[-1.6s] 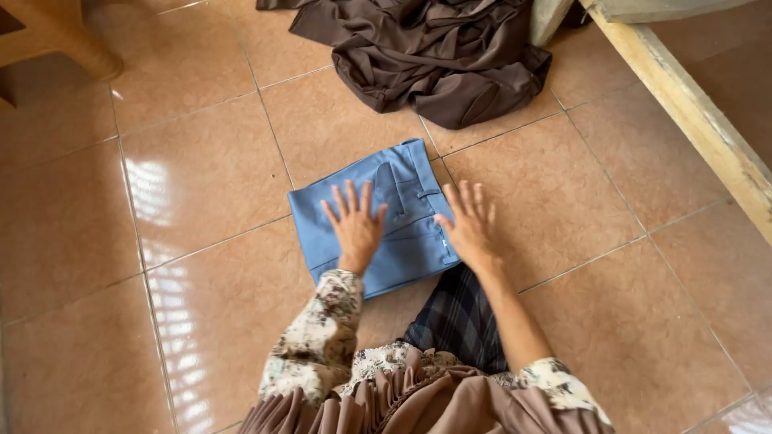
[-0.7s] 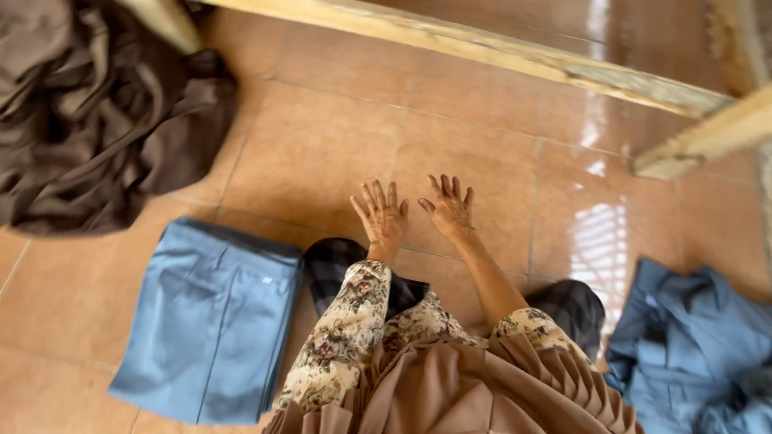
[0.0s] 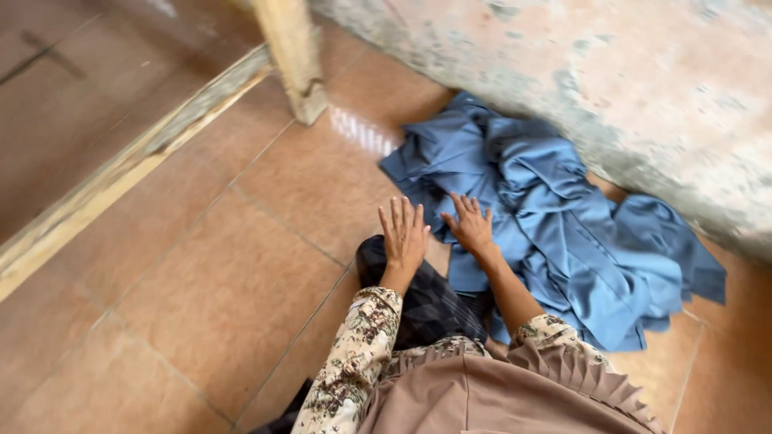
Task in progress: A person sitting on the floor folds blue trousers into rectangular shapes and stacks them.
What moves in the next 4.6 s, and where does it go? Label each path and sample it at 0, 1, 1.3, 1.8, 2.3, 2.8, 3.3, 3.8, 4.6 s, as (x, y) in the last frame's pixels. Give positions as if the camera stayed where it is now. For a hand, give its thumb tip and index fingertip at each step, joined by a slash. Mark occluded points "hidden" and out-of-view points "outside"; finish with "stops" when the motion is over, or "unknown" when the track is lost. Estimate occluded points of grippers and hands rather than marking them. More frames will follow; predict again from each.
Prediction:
blue trousers: (549, 211) (528, 169) (500, 189) (506, 186) (469, 187) (437, 214) (433, 219) (428, 243) (366, 269)
left hand: (428, 227)/(419, 205) (466, 189)/(444, 182) (412, 206)/(411, 192) (484, 167)/(459, 142) (381, 213)/(384, 210) (382, 207)/(377, 209) (373, 219)/(368, 210) (301, 295)/(297, 290) (193, 307)/(161, 305)
right hand: (443, 214)/(452, 193) (475, 219)/(464, 202) (490, 204)/(477, 191) (507, 163)/(511, 166) (521, 136)/(525, 131) (442, 170)/(443, 165) (431, 171)/(432, 156) (337, 309)/(333, 288) (342, 300)/(341, 298)

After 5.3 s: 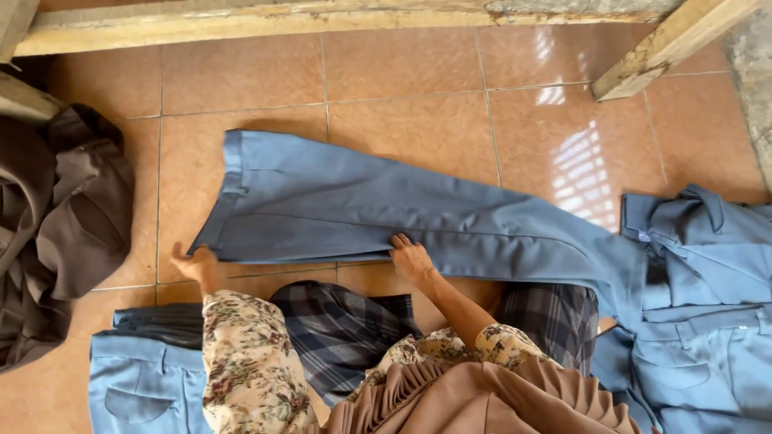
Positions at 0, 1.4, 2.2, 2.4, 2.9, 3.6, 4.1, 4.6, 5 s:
blue trousers: (410, 217) (343, 222) (361, 204) (345, 220) (350, 219) (357, 221) (390, 222) (353, 222) (345, 226)
left hand: (204, 243)/(179, 239) (295, 254)/(275, 254) (332, 243)/(330, 240) (342, 266)/(343, 262) (345, 264)/(345, 262) (382, 268)/(375, 243) (474, 257)/(474, 242) (369, 242)/(354, 240) (370, 244)/(359, 226)
right hand: (393, 252)/(395, 253) (458, 237)/(458, 221) (523, 191)/(542, 158) (502, 247)/(514, 229) (508, 247)/(520, 225) (505, 220)/(516, 209) (561, 178)/(579, 147) (444, 225)/(444, 212) (435, 222)/(438, 205)

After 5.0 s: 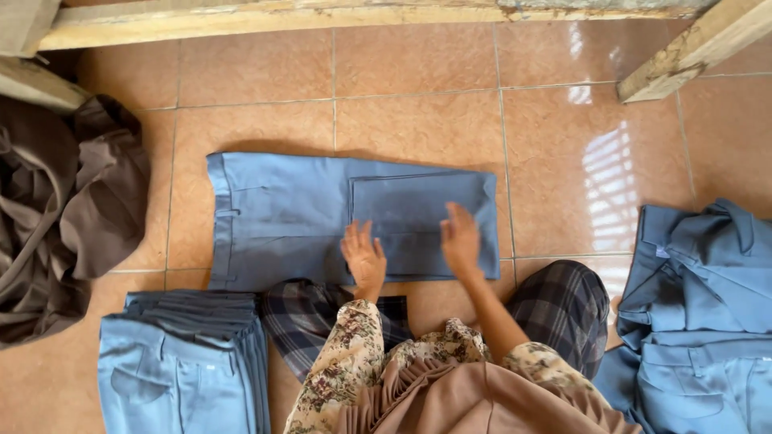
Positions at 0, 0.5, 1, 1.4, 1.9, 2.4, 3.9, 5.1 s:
blue trousers: (352, 221) (354, 215) (354, 213) (350, 212) (362, 214) (434, 204) (426, 203) (457, 197)
left hand: (378, 239)/(368, 221) (412, 241)/(396, 214) (413, 238)/(397, 212) (412, 241)/(396, 214) (405, 241)/(388, 220) (470, 239)/(457, 220) (491, 165)/(495, 161) (482, 130)/(474, 118)
right hand: (443, 222)/(447, 205) (510, 181)/(513, 186) (507, 163)/(514, 155) (486, 216)/(501, 199) (489, 229)/(499, 226) (557, 188)/(565, 183) (492, 249)/(497, 248) (514, 234)/(529, 227)

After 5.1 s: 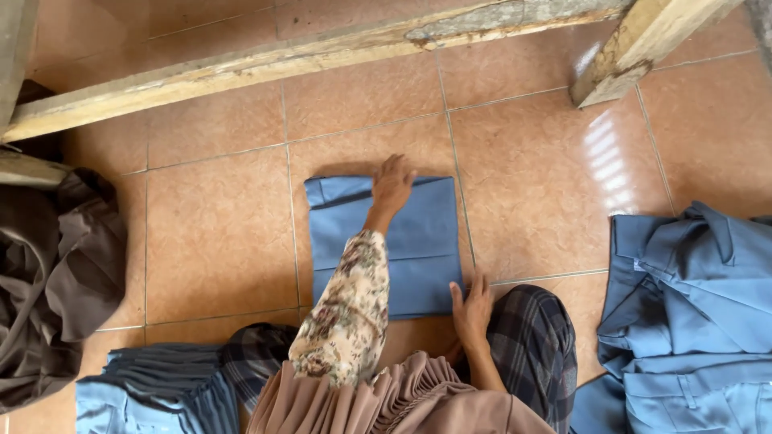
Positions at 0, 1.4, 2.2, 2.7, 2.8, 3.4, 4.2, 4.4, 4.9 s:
blue trousers: (388, 247) (356, 247) (382, 265) (356, 283) (311, 293) outside outside stops
left hand: (411, 172)/(403, 159) (350, 268)/(350, 240) (360, 334)/(346, 325) (307, 346)/(307, 326) (245, 360)/(259, 328) outside outside outside (123, 411)/(104, 406)
right hand: (450, 285)/(470, 273) (383, 316)/(395, 309) (457, 273)/(468, 274) (441, 250)/(452, 238) (391, 239)/(397, 227) outside/(97, 429) outside/(107, 431) outside (144, 403)/(133, 369)

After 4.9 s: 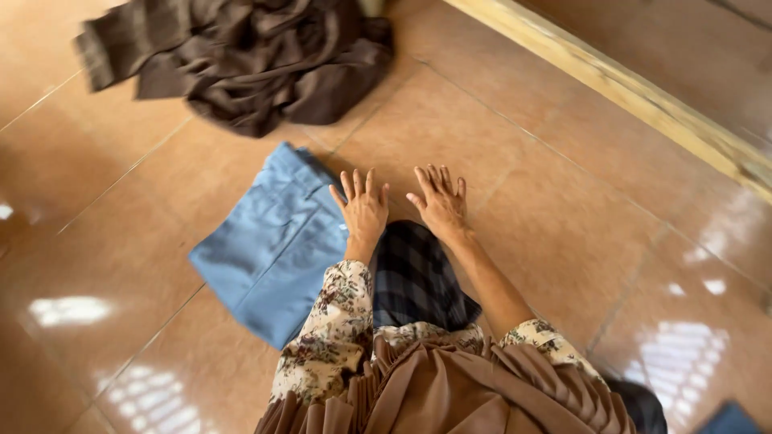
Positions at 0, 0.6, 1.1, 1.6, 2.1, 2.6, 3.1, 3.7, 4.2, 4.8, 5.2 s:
blue trousers: outside outside outside outside outside outside outside outside outside (762, 332) (552, 276)
left hand: (388, 187)/(372, 171) (590, 266)/(585, 244) outside outside outside (669, 398)/(663, 381) (698, 391)/(715, 375) (710, 431)/(765, 431) (688, 352)/(703, 339) (630, 232)/(647, 238) (437, 220)/(431, 219)
right hand: (409, 196)/(418, 169) (620, 284)/(647, 276) outside outside outside (701, 397)/(699, 396) (738, 419)/(741, 413) outside outside outside (570, 337)/(564, 333)

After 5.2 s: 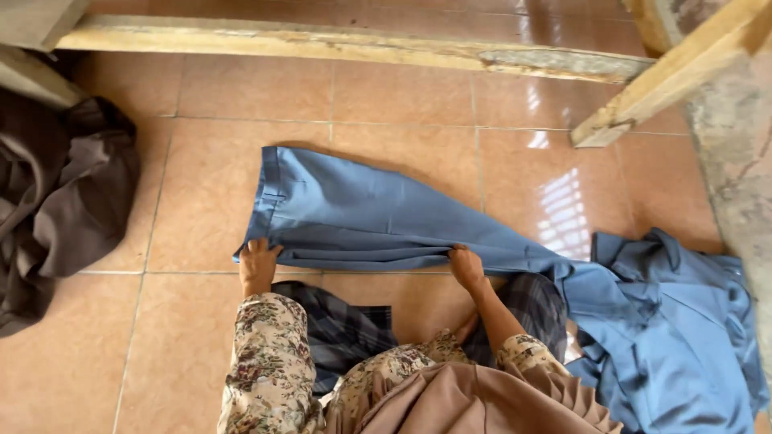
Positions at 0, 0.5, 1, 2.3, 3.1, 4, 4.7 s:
blue trousers: (404, 223) (341, 232) (329, 231) (329, 237) (326, 241) (420, 217) (355, 227)
left hand: (279, 249)/(275, 252) (273, 267)/(274, 238) (288, 247)/(301, 234) (340, 278)/(342, 271) (332, 279)/(337, 282) (408, 275)/(407, 265) (366, 256)/(357, 242)
right hand: (454, 257)/(449, 257) (355, 253)/(354, 254) (436, 251)/(436, 249) (468, 255)/(480, 241) (467, 259)/(485, 257) (593, 177)/(602, 161) (472, 237)/(486, 224)

